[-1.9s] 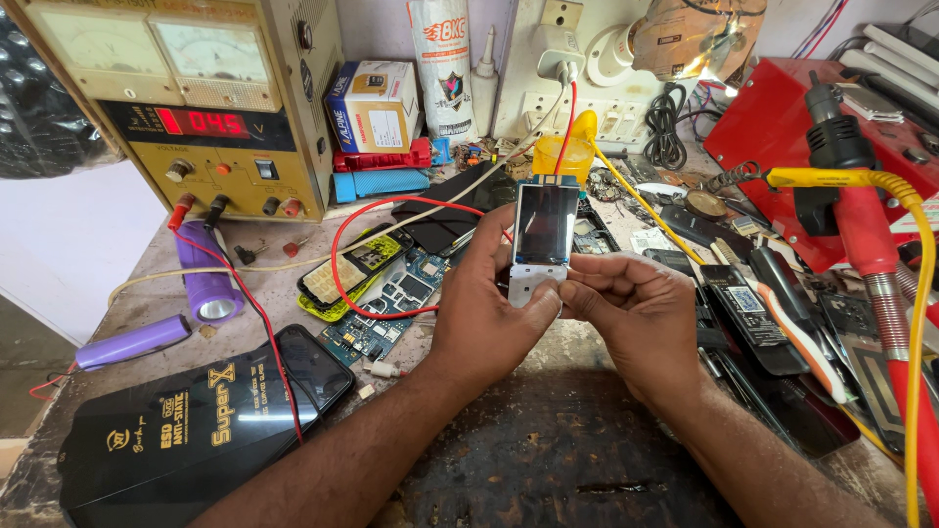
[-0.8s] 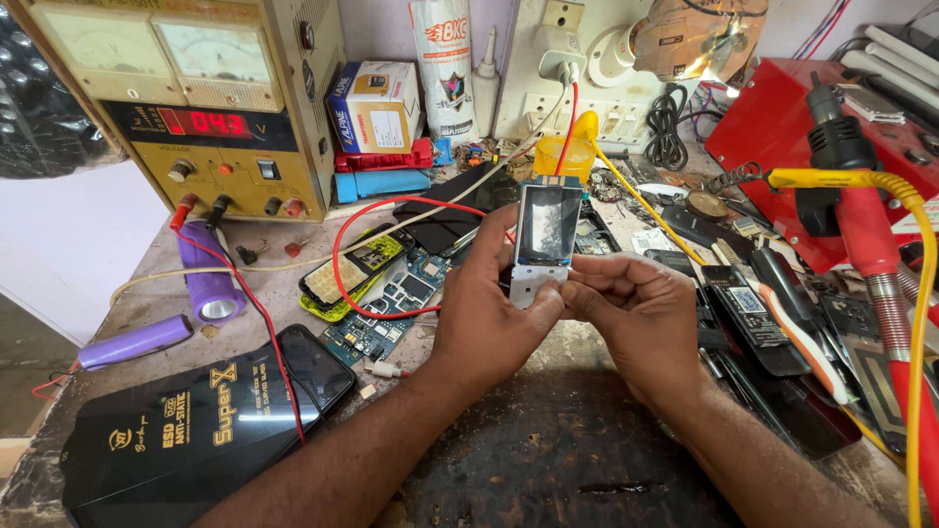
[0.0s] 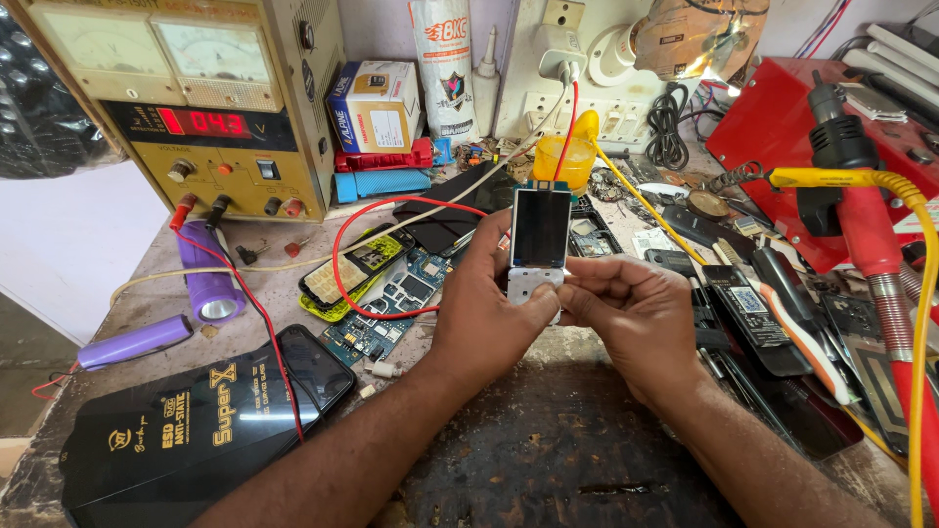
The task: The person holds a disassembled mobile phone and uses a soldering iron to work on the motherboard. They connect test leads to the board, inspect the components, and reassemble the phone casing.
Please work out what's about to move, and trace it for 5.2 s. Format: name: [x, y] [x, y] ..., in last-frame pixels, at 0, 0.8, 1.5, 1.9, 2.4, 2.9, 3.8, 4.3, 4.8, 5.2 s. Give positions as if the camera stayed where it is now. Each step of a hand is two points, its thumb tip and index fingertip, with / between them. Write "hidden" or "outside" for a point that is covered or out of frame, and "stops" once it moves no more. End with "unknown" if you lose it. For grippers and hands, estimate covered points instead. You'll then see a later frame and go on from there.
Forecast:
blue phone motherboard with screen: [538, 252] [537, 256] [538, 252] [537, 250] [542, 249] [527, 257] [548, 273] [557, 266] stops
black phone battery: hidden hidden hidden hidden hidden hidden [576, 275] [633, 239] stops
left hand: [553, 290]/[525, 213] [550, 289]/[526, 216] [555, 289]/[524, 209] [554, 289]/[523, 207] [545, 286]/[524, 199] [566, 274]/[531, 235] [540, 259]/[593, 240] [518, 238]/[585, 256] stops
right hand: [566, 295]/[567, 271] [562, 296]/[564, 272] [562, 293]/[567, 268] [564, 292]/[566, 269] [566, 291]/[570, 256] [561, 298]/[561, 259] [574, 340]/[590, 253] [618, 294]/[658, 226] [624, 292]/[668, 221] [627, 290]/[669, 220]

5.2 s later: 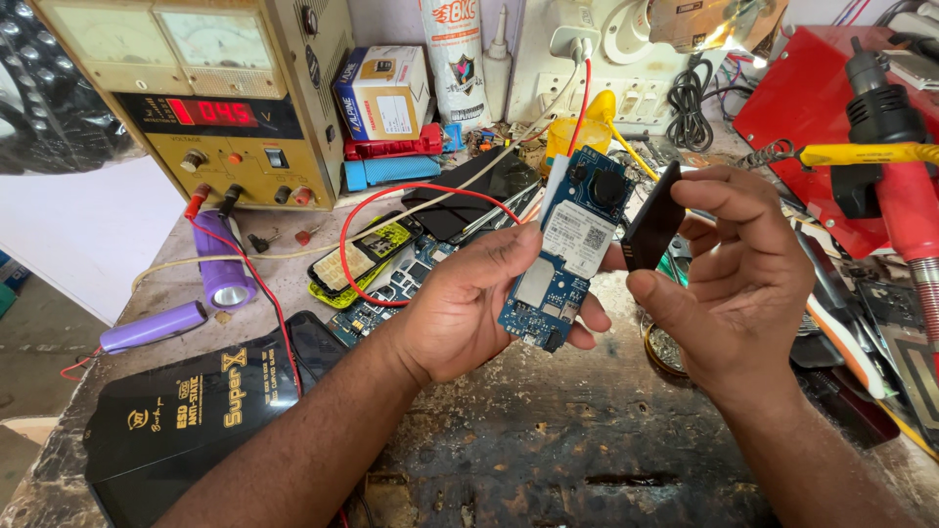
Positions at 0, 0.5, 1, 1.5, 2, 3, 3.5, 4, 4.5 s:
blue phone motherboard with screen: [566, 248] [508, 197] [514, 191] [526, 204] [539, 202] [548, 219] [565, 246] [541, 219] [543, 229]
black phone battery: [653, 219] [619, 239] [544, 363] stops
left hand: [525, 219]/[604, 237] [450, 171]/[547, 185] [453, 173]/[538, 177] [550, 233]/[549, 130] [583, 266]/[565, 113] [595, 303]/[593, 165] [615, 323]/[606, 202] [587, 300]/[584, 164] [588, 310]/[589, 183]
right hand: [640, 275]/[687, 200] [600, 278]/[623, 213] [545, 346]/[544, 287] [625, 276]/[607, 215] [647, 259]/[621, 225] [656, 264]/[625, 229] [652, 260]/[620, 226] [652, 267]/[624, 232] [654, 270]/[625, 239]

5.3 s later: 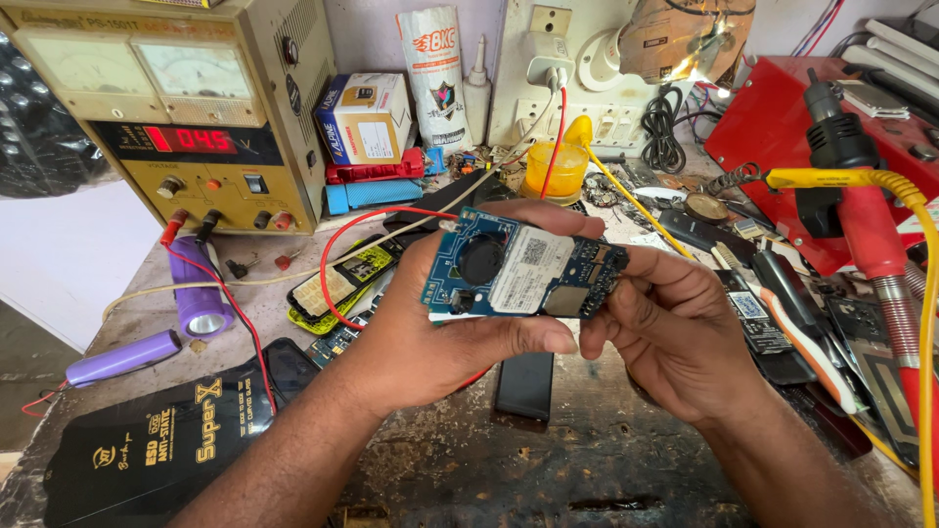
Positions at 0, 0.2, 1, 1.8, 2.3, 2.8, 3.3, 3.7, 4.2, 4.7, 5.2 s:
blue phone motherboard with screen: [524, 267] [525, 270] [528, 304] [539, 320] [536, 332] [541, 342] [549, 341] [551, 343] [553, 347] stops
yellow soldering iron: [797, 177] [797, 177] [797, 177] [922, 467] [787, 478] [838, 513] [817, 497] [809, 493] [829, 501] [819, 496] [813, 490]
left hand: [571, 347]/[577, 231] [573, 348]/[579, 235] [581, 336]/[559, 259] [585, 349]/[566, 276] [581, 357]/[564, 284] [584, 354]/[568, 285] [588, 359]/[583, 293] [592, 361]/[584, 296] [592, 364]/[587, 298] [593, 366]/[590, 300] [594, 366]/[594, 305]
right hand: [629, 292]/[597, 270] [628, 290]/[597, 269] [750, 200]/[753, 196] [857, 429]/[883, 409] [741, 452]/[766, 431] [816, 481]/[834, 476] [804, 468]/[805, 463] [809, 477]/[795, 476] [833, 479]/[818, 474] [829, 481]/[805, 477] [813, 462]/[799, 467]

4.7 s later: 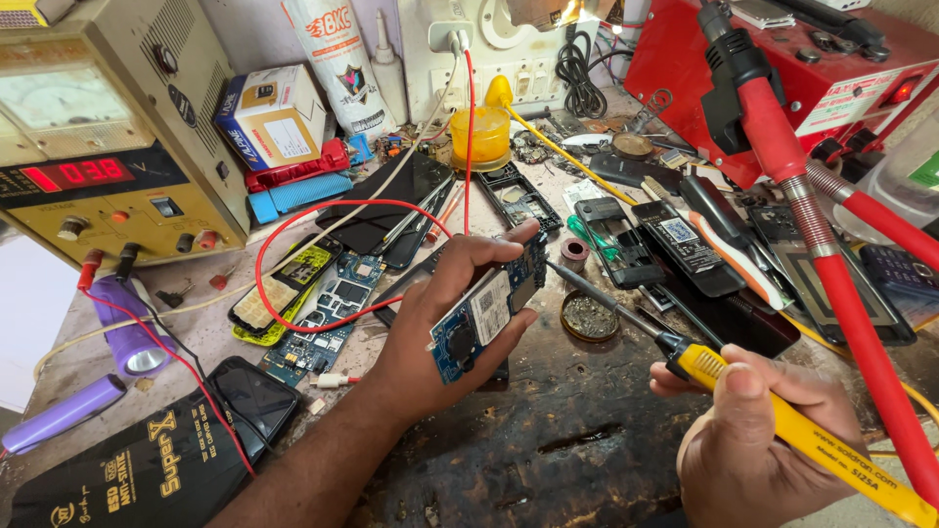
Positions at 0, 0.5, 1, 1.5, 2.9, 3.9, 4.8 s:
right hand: [753, 372]/[736, 375] [738, 359]/[731, 367] [737, 367]/[733, 367] [742, 370]/[732, 370] [728, 370]/[730, 374] stops

